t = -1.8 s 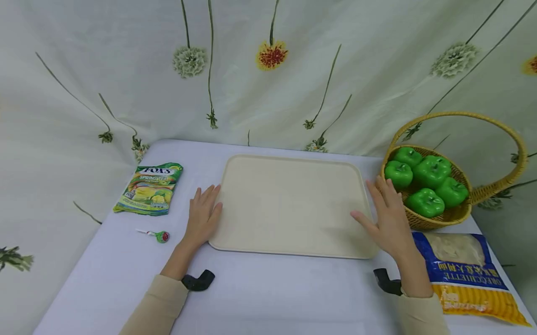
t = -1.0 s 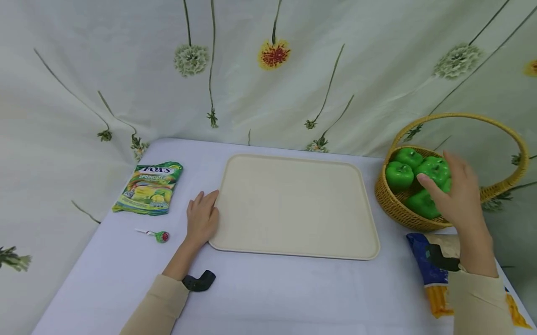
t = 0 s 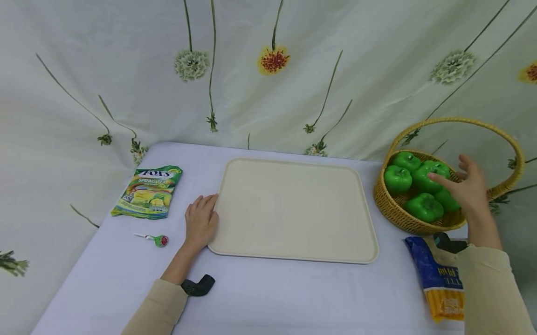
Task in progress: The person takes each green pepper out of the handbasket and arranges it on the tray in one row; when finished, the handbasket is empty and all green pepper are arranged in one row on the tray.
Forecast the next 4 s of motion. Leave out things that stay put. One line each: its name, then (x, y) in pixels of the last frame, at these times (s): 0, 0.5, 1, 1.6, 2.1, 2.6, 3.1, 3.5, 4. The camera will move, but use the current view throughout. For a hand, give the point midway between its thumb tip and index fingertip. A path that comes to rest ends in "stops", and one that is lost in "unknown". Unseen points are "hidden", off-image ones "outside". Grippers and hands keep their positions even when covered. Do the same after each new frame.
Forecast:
green bell pepper: (430, 175) (430, 175) (430, 175) (430, 175) (436, 174) (434, 169) (373, 169) (298, 174) (243, 180)
right hand: (436, 162) (434, 168) (431, 173) (427, 175) (437, 169) (435, 166) (371, 165) (294, 172) (237, 177)

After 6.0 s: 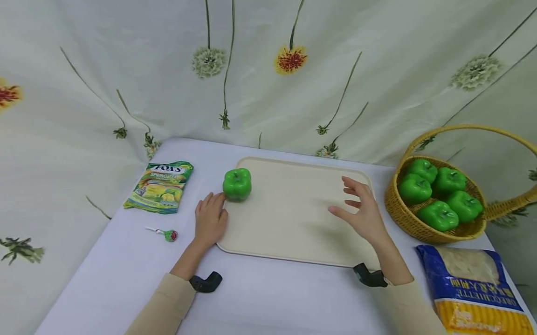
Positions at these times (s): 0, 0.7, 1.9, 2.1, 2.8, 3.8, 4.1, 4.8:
green bell pepper: (438, 216) (438, 216) (438, 216) (438, 216) (438, 213) (432, 196) (396, 191) (280, 182)
right hand: (325, 192) (445, 197) (440, 206) (437, 208) (431, 211) (427, 190) (388, 185) (269, 177)

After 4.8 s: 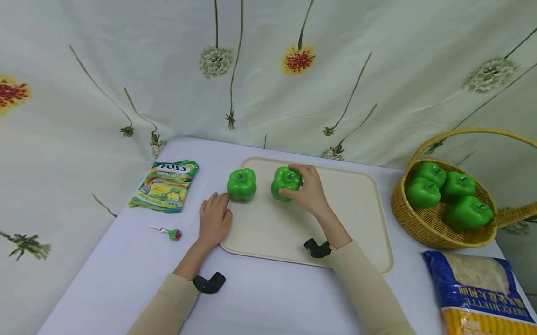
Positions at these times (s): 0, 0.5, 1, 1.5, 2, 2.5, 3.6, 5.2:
green bell pepper: (286, 183) (272, 187) stops
right hand: (275, 178) (260, 181) (257, 182) (259, 185) (259, 184) (277, 181) (433, 174) (418, 187)

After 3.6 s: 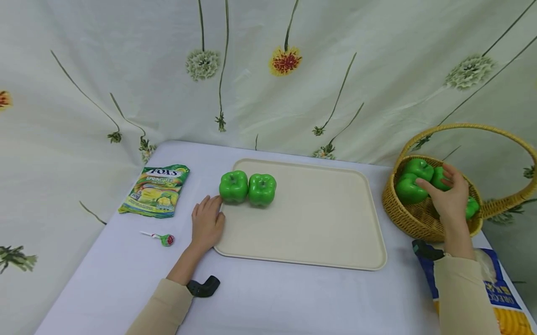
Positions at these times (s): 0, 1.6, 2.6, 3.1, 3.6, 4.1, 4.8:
green bell pepper: (410, 189) (412, 189) (421, 185) (409, 176) (345, 188) (302, 193) (292, 193)
right hand: (420, 170) (406, 183) (419, 180) (405, 175) (338, 184) (291, 189) (281, 190)

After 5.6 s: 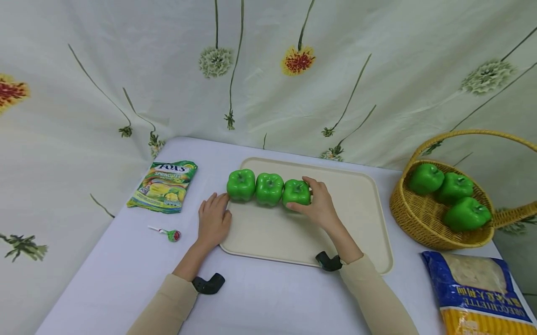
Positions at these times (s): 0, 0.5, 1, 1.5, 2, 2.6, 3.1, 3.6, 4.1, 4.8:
right hand: (285, 190) (296, 188) (341, 190) (440, 180) (490, 182) (481, 188) (472, 189) (462, 195) (461, 202) (459, 205)

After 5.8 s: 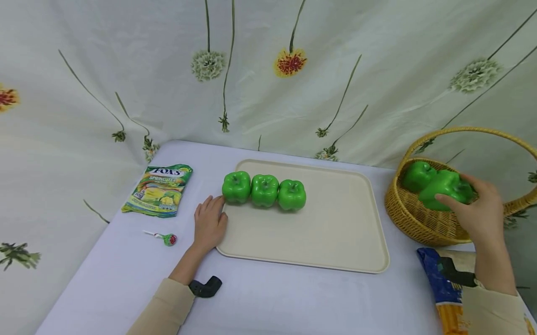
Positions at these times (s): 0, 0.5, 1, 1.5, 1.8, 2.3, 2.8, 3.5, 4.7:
green bell pepper: (446, 191) (374, 188) (334, 191) (322, 196) stops
right hand: (439, 183) (366, 182) (323, 186) (309, 192) (305, 194) (305, 194) (313, 186) (375, 174) (462, 162)

